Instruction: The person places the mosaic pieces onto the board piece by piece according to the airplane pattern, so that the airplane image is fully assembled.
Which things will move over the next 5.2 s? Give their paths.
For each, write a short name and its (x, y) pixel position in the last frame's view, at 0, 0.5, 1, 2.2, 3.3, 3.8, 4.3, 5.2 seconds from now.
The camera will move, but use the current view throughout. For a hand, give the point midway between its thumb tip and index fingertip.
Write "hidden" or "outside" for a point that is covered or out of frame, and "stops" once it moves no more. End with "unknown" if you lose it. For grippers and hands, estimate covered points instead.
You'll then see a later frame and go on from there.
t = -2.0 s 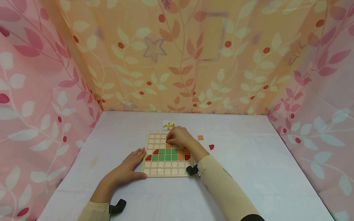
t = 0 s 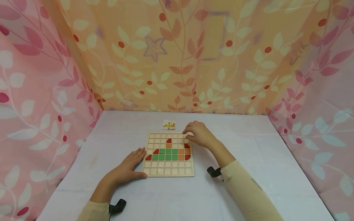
orange square tile: (201, 137) (201, 137) (201, 137) (200, 138) (184, 143) (177, 150) (171, 158) (167, 164)
right hand: (184, 136) (193, 136) (199, 136) (199, 137) (182, 144) (175, 151) (169, 159) (165, 166)

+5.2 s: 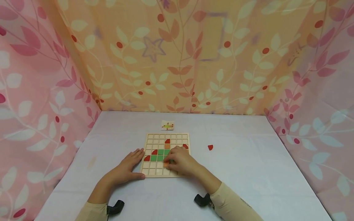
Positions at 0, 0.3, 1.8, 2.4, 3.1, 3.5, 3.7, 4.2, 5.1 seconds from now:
red quarter-circle tile: (210, 147) (210, 147) hidden (211, 147) (210, 149) (209, 150) (209, 150) (208, 150) (200, 150)
right hand: (163, 166) (163, 167) (203, 146) (210, 148) (211, 150) (210, 150) (208, 150) (206, 152) (198, 151)

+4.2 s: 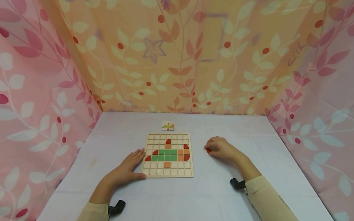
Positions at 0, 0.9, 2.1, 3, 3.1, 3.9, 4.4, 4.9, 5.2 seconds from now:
red quarter-circle tile: (209, 150) (200, 150) (170, 161) (167, 171) stops
right hand: (206, 153) (199, 151) (168, 164) (164, 173) (164, 173) (165, 174) (165, 174) (167, 167) (173, 162)

